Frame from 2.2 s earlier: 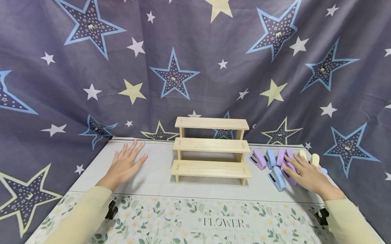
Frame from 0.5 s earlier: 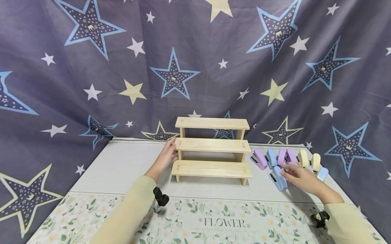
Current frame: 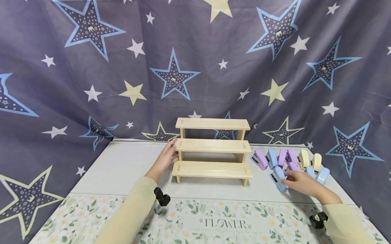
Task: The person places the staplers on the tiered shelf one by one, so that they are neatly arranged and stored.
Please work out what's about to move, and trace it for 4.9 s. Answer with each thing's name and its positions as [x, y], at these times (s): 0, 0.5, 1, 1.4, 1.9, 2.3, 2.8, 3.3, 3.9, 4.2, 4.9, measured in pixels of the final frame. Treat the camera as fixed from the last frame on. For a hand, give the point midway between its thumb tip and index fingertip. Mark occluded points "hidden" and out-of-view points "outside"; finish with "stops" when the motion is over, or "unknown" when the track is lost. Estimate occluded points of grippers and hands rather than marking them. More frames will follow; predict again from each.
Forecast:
light blue stapler: [279, 179] [279, 179] [278, 172] [273, 158] [252, 146] [227, 137] [210, 124] [200, 115] [196, 116] stops
right hand: [275, 179] [278, 182] [278, 176] [271, 162] [249, 149] [224, 139] [208, 127] [198, 118] [192, 118] stops

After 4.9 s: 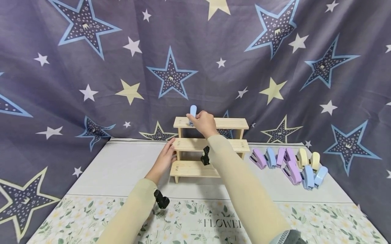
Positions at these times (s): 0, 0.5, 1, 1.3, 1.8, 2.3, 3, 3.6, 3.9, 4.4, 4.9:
purple stapler: [258, 159] [258, 159] [258, 159] [258, 159] [258, 159] [258, 159] [259, 159] [260, 161] [260, 161] [262, 160] [264, 149]
right hand: [188, 118] [188, 116] [191, 116] [199, 119] [221, 125] [249, 137] [257, 156] [256, 162] [257, 164] [259, 161] [262, 150]

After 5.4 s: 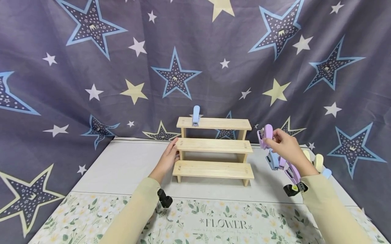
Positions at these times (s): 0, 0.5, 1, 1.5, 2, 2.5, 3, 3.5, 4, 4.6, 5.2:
purple stapler: [266, 136] [249, 130] [231, 123] [221, 119] [218, 116] [216, 116] stops
right hand: [263, 140] [246, 133] [229, 127] [219, 122] [215, 119] [214, 118] [211, 119] [210, 119] [212, 117] [226, 119] [255, 133]

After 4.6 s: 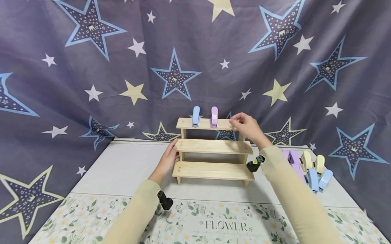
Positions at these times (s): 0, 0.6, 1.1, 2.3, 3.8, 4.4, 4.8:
light blue stapler: [274, 157] [274, 157] [274, 157] [273, 160] [268, 162] [268, 157] [268, 146]
right hand: [226, 120] [255, 134] [267, 143] [271, 155] [264, 164] [265, 160] [265, 148]

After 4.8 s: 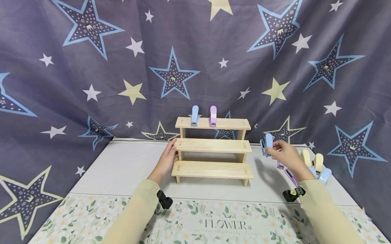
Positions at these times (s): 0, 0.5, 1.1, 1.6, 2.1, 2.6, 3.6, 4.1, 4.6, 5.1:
light blue stapler: [267, 145] [258, 130] [239, 120] [234, 117] stops
right hand: [264, 147] [255, 133] [237, 124] [232, 120] [231, 120] [230, 120] [237, 122] [258, 132] [279, 142] [289, 155]

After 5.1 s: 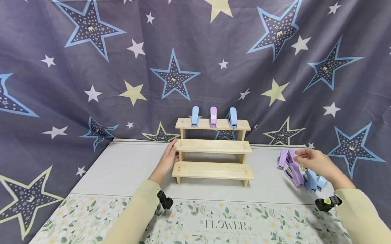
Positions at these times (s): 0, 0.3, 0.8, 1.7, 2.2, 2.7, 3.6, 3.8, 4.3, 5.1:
purple stapler: [295, 176] [295, 176] [294, 175] [291, 177] [290, 178] [289, 178] [269, 156] [258, 151] [226, 145] [192, 140]
right hand: [289, 156] [292, 162] [293, 169] [289, 175] [287, 178] [286, 178] [267, 156] [257, 152] [225, 147] [190, 142]

